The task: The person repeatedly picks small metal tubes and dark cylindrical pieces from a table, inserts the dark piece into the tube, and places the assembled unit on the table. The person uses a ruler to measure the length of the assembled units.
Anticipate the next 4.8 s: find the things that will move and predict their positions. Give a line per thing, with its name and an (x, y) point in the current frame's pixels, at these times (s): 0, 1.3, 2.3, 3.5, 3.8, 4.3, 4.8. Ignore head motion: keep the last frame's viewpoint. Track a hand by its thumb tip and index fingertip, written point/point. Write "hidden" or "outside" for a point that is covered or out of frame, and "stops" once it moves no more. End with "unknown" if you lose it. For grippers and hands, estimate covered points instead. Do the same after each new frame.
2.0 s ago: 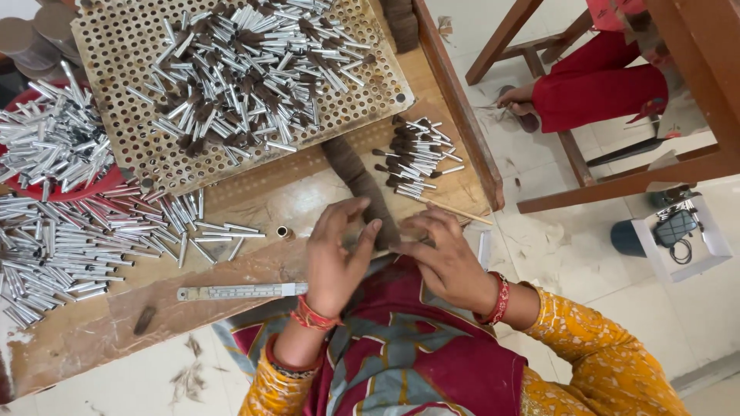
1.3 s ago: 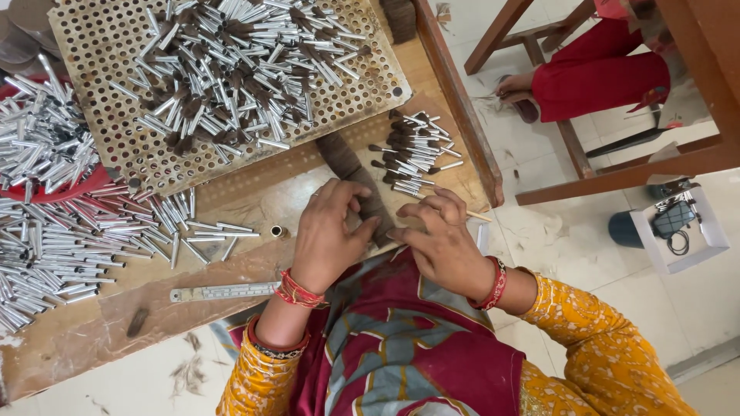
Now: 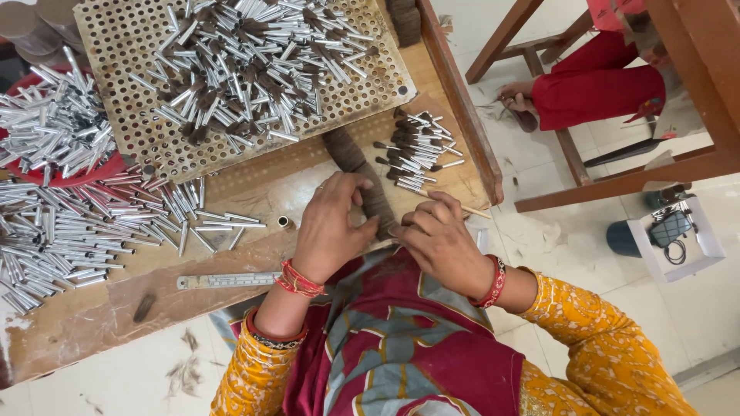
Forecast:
small brass cup mould: (283, 222) (283, 222) (283, 222) (294, 229) (352, 255) (354, 262) (356, 268)
tuft of dark brush hair: hidden (388, 237) (381, 260) (368, 248) (363, 249) (357, 259) (357, 267)
left hand: (374, 219)/(365, 185) (376, 219)/(367, 194) (377, 262)/(377, 258) (302, 234)/(288, 218) (344, 266)/(335, 252) (349, 270)/(341, 259) (357, 276)/(334, 253)
right hand: (402, 244)/(394, 232) (402, 248)/(396, 240) (400, 273)/(393, 261) (377, 253)/(371, 247) (377, 252)/(369, 247) (373, 266)/(359, 252) (370, 284)/(353, 254)

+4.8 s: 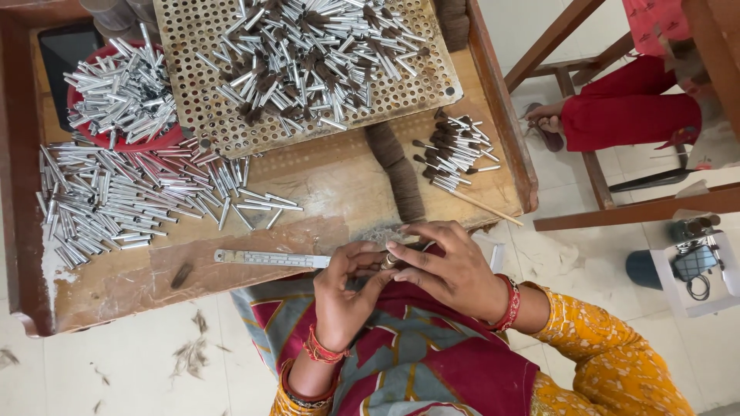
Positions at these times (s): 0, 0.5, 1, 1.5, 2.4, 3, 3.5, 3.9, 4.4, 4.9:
small brass cup mould: (391, 260) (388, 262) (384, 251) (389, 240) (393, 245) (399, 243) (394, 247) stops
tuft of dark brush hair: (391, 259) (388, 261) (383, 251) (387, 241) (393, 245) (399, 242) (395, 246) stops
left hand: (388, 269)/(369, 244) (387, 272)/(368, 238) (355, 264)/(336, 233) (290, 239)/(280, 228) (288, 245)/(278, 235) (338, 266)/(328, 255) (392, 271)/(379, 255) (398, 260)/(382, 246) (400, 258)/(383, 243) (391, 260)/(384, 248)
right hand: (402, 277)/(391, 245) (405, 282)/(389, 255) (392, 260)/(387, 245) (391, 250)/(387, 234) (397, 255)/(394, 241) (402, 253)/(399, 237) (404, 258)/(395, 240) (406, 260)/(397, 240) (406, 259)/(395, 240) (405, 267)/(397, 239)

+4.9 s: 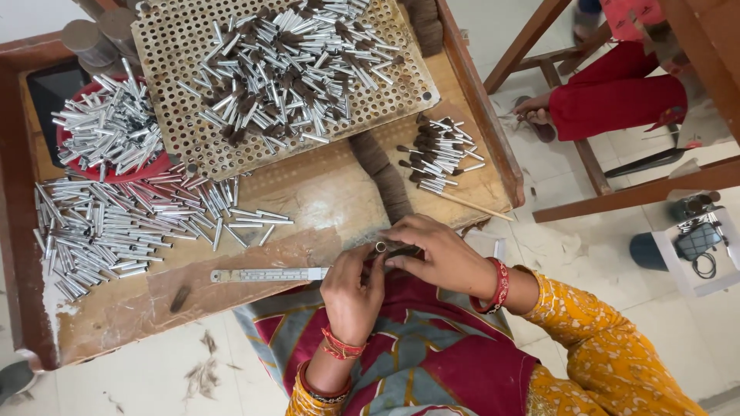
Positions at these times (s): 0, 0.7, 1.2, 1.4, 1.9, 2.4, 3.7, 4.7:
tuft of dark brush hair: (380, 246) (384, 246) (388, 270) (390, 274) (398, 273) (386, 285) (395, 280) (392, 274)
left hand: (379, 257)/(371, 246) (384, 261)/(371, 249) (381, 273)/(395, 270) (386, 276)/(394, 275) (380, 279)/(383, 279) (387, 289)/(388, 285) (379, 273)/(379, 272) (376, 269)/(374, 267)
right hand: (393, 264)/(383, 236) (387, 242)/(386, 239) (401, 268)/(394, 264) (401, 273)/(394, 267) (417, 290)/(410, 283) (406, 291)/(392, 281) (415, 283)/(405, 275) (404, 280)/(394, 266)

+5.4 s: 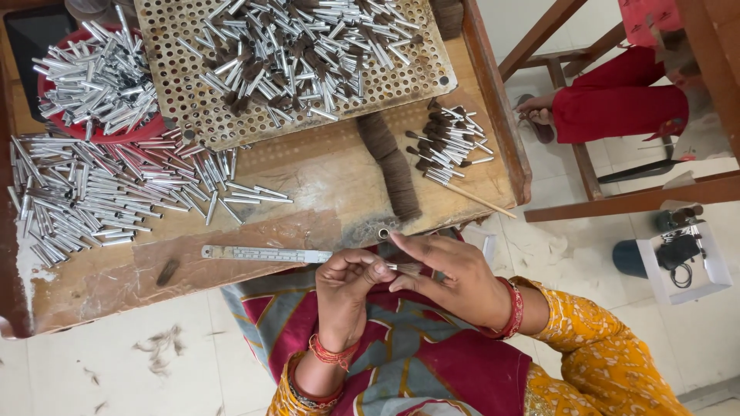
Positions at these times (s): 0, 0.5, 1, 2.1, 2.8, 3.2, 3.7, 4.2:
tuft of dark brush hair: (408, 268) (404, 267) (395, 262) (344, 236) (352, 232) (368, 241) (390, 252) (391, 253)
small silver metal tube: (391, 267) (393, 267) (389, 263) (360, 241) (363, 238) (380, 244) hidden hidden
thin wooden stick: (471, 196) (471, 196) (471, 196) (434, 246) (434, 248) (462, 196) stops
left hand: (379, 266)/(374, 260) (383, 267)/(381, 260) (380, 265)/(375, 261) (351, 243)/(351, 236) (366, 248)/(359, 239) (380, 254)/(375, 245) (393, 261)/(390, 252) (392, 263)/(387, 252)
right hand: (399, 285)/(395, 235) (412, 280)/(402, 258) (401, 292)/(398, 255) (443, 254)/(426, 239) (439, 255)/(419, 241) (426, 225)/(421, 213) (397, 249)/(399, 244) (399, 248)/(401, 245)

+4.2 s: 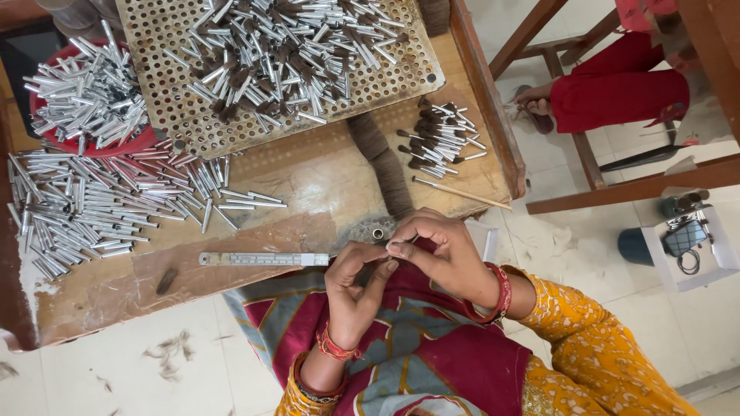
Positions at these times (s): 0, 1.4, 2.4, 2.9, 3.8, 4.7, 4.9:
tuft of dark brush hair: (390, 253) (320, 260) (366, 274) (390, 278) (463, 156) stops
small silver metal tube: hidden (333, 260) (370, 274) (394, 276) (478, 164) stops
left hand: (391, 263)/(386, 253) (306, 273)/(297, 255) (375, 290)/(374, 278) (394, 284)/(389, 281) (396, 201)/(400, 193) (400, 215)/(396, 197) (401, 212)/(397, 195)
right hand: (396, 248)/(398, 245) (354, 273)/(336, 259) (380, 273)/(374, 266) (391, 269)/(396, 268) (437, 235)/(411, 218) (422, 234)/(412, 218) (424, 238)/(417, 226)

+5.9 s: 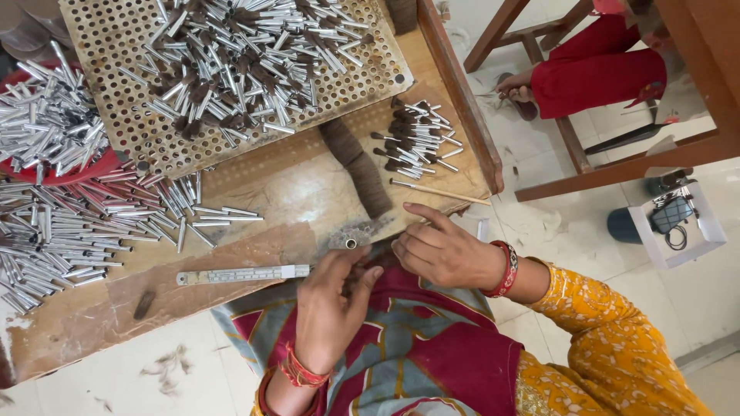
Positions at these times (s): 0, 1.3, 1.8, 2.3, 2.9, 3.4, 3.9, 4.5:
small brass cup mould: (350, 244) (350, 244) (350, 244) (350, 244) (352, 233) (367, 245) (369, 253) (367, 261)
tuft of dark brush hair: (383, 246) hidden hidden hidden (378, 230) (371, 238) (370, 250) (366, 261)
right hand: (411, 259)/(401, 245) (470, 284)/(468, 263) (448, 278)/(440, 272) (421, 277)/(420, 274) (396, 229)/(392, 224) (384, 238)/(379, 234) (381, 257)/(373, 243) (386, 285)/(366, 256)

